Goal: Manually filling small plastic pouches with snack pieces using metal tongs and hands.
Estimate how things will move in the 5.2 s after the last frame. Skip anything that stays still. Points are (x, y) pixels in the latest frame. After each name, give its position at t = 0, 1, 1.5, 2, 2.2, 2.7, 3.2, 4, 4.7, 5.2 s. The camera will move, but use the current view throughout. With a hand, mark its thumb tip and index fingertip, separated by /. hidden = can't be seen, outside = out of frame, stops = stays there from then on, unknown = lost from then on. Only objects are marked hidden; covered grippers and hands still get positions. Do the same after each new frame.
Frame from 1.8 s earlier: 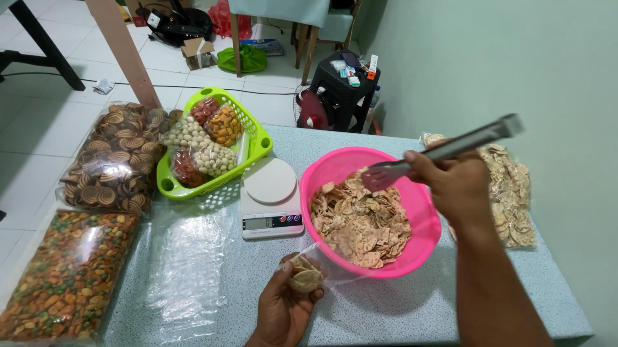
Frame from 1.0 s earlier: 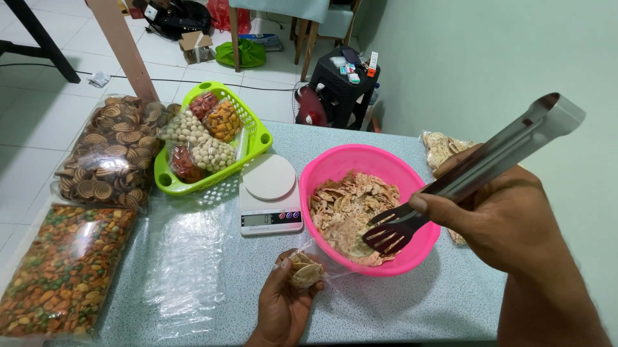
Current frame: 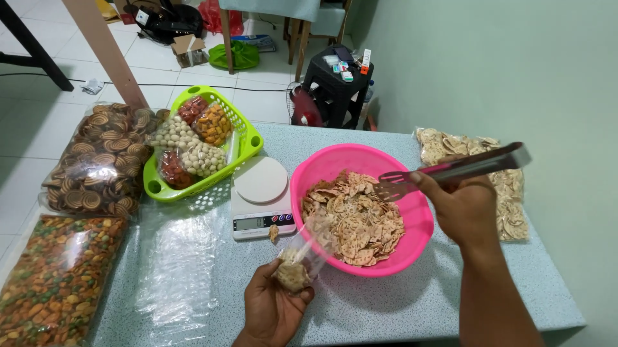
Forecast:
metal tongs: (454, 171) (495, 155) (431, 159) (467, 145) (444, 146) (388, 138) (397, 150) (388, 182) (381, 146) (463, 139)
left hand: (277, 260)/(293, 256) (280, 267)/(287, 253) (277, 271)/(287, 258) (272, 270)/(288, 254) (276, 276)/(289, 252) (286, 282)/(293, 252) (286, 281)/(292, 253) (285, 281)/(292, 251) (284, 281)/(292, 253) (290, 275)/(293, 251)
right hand: (415, 175)/(425, 173) (450, 163)/(473, 152) (389, 181)/(409, 165) (413, 162)/(440, 135) (406, 151)/(437, 141) (364, 143)/(388, 135) (371, 163)/(387, 164) (367, 203)/(367, 174) (361, 164)/(373, 151) (416, 153)/(437, 149)

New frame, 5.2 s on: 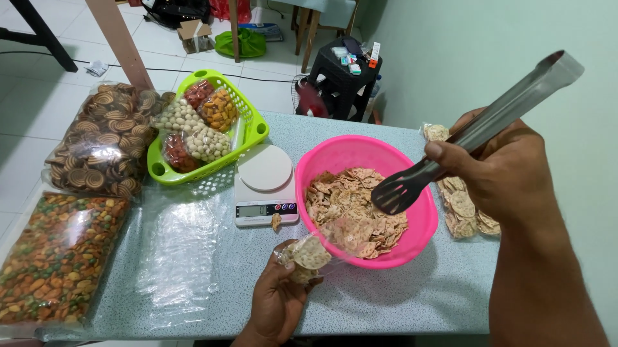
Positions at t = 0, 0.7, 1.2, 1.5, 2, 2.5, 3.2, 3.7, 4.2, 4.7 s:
metal tongs: (478, 133) (429, 163) (437, 163) (507, 151) (473, 149) (448, 156) (407, 170) (464, 134) (407, 168) (422, 162)
left hand: (291, 265)/(295, 242) (286, 267)/(293, 240) (285, 267)/(290, 241) (287, 267)/(291, 240) (292, 270)/(289, 240) (274, 266)/(289, 240) (280, 266)/(290, 240) stops
right hand: (429, 146)/(450, 143) (397, 171)/(411, 183) (410, 172)/(421, 168) (475, 151)/(492, 143) (434, 151)/(455, 148) (422, 152)/(425, 152) (385, 174)/(396, 172) (423, 151)/(436, 133) (383, 171)/(394, 172) (396, 166)/(404, 168)

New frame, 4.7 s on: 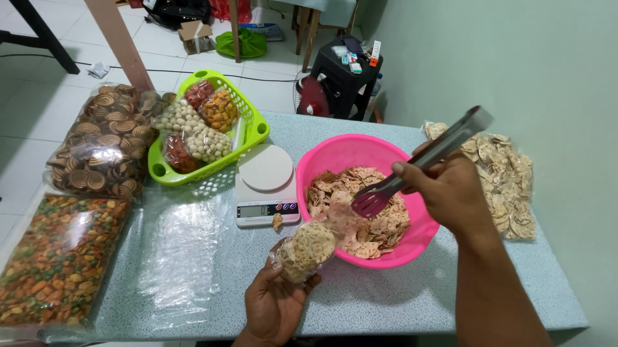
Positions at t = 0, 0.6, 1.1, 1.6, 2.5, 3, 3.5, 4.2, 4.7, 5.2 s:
metal tongs: (422, 162) (398, 190) (453, 164) (452, 176) (495, 168) (483, 153) (343, 206) (326, 270) (427, 259) (470, 287)
small clear plastic pouch of chips: (307, 249) (306, 249) (308, 248) (310, 248) (308, 248) (311, 248) (308, 248) (316, 272) (325, 291) (263, 168)
left hand: (280, 265)/(290, 239) (279, 264)/(290, 238) (279, 265)/(290, 239) (279, 266)/(289, 240) (280, 266)/(290, 239) (281, 267)/(290, 240) (284, 267)/(292, 240) (294, 274)/(294, 227) (318, 279)/(323, 278) (234, 143)/(242, 159)
right hand: (395, 167)/(403, 169) (373, 206)/(379, 200) (423, 174)/(434, 159) (421, 185)/(425, 179) (455, 181)/(478, 156) (444, 161)/(451, 145) (342, 239)/(342, 224) (346, 285)/(337, 260) (389, 287)/(408, 266) (495, 268)/(464, 273)

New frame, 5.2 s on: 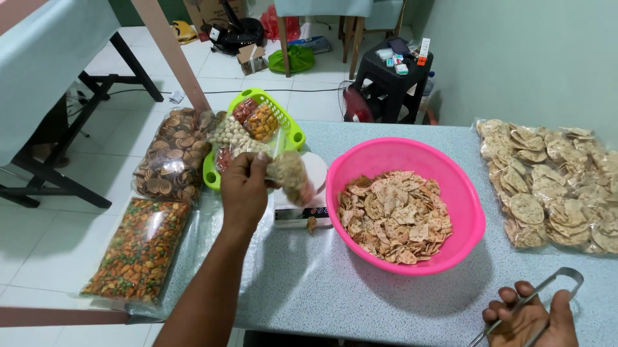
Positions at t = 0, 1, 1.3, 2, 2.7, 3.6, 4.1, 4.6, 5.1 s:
metal tongs: (531, 310) (535, 296) (536, 297) (535, 290) (539, 295) (529, 289) (532, 291) (428, 284) (371, 242)
small clear plastic pouch of chips: (290, 177) (295, 177) (295, 177) (295, 177) (305, 180) (311, 169) (308, 210) (331, 281) (330, 283)
left hand: (263, 155)/(271, 169) (320, 239)/(304, 225) (310, 232)/(307, 230) (246, 184)/(243, 175) (273, 192)/(271, 200) (284, 154)/(284, 151) (308, 190)/(307, 186) (328, 287)/(331, 283) (322, 288)/(320, 287)
right hand: (565, 290)/(524, 293) (555, 288)/(518, 290) (553, 287)/(518, 290) (549, 290)/(515, 291) (545, 300)/(517, 301) (532, 298)/(506, 299) (513, 294)/(509, 299) (388, 287)/(405, 273) (354, 269)/(356, 241)

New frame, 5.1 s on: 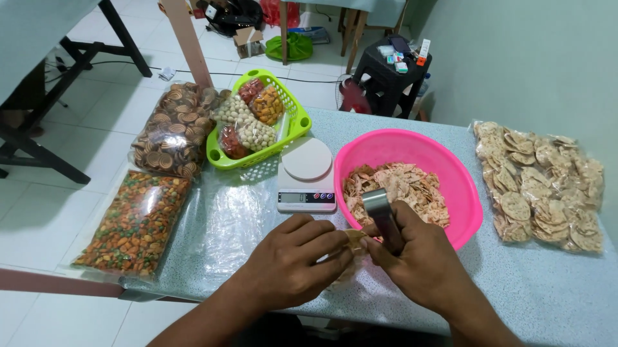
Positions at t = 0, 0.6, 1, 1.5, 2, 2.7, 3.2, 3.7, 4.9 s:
metal tongs: (384, 222) (351, 250) (362, 251) (378, 242) (370, 264) (367, 276) (365, 286) (366, 286) (365, 270)
small clear plastic pouch of chips: (348, 256) (351, 267) (347, 266) (355, 260) (360, 259) (354, 268) (351, 273) (362, 275) (354, 273)
left hand: (349, 256)/(345, 256) (349, 260)/(352, 248) (352, 275)/(328, 223) (364, 272)/(359, 240) (367, 281)/(362, 244) (345, 258)/(358, 238) (337, 250)/(349, 248) (351, 253)/(362, 243) (358, 295)/(362, 251)
right hand: (367, 246)/(369, 220) (375, 259)/(375, 238) (373, 268)/(381, 240) (387, 251)/(395, 233) (385, 255)/(381, 246) (381, 255)/(368, 248) (379, 255)/(359, 248) (376, 263)/(366, 252) (377, 265)/(383, 257)

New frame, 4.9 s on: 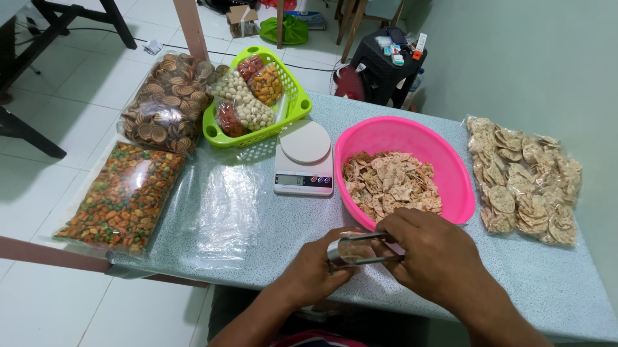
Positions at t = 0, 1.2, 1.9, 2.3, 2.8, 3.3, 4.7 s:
metal tongs: (365, 250) (366, 257) (369, 249) (374, 245) (362, 257) (382, 252) (407, 233)
small clear plastic pouch of chips: (353, 253) (354, 250) (352, 255) (346, 257) (343, 249) (344, 252) (367, 245)
left hand: (355, 274)/(361, 232) (357, 268)/(359, 233) (359, 276)/(363, 235) (361, 274)/(358, 250) (359, 275)/(359, 236) (364, 276)/(363, 237) (328, 236)/(354, 224)
right hand: (376, 244)/(383, 237) (380, 241)/(384, 237) (389, 260)/(375, 231) (389, 261)/(379, 234) (371, 274)/(370, 243) (382, 267)/(385, 245) (388, 250)/(397, 233)

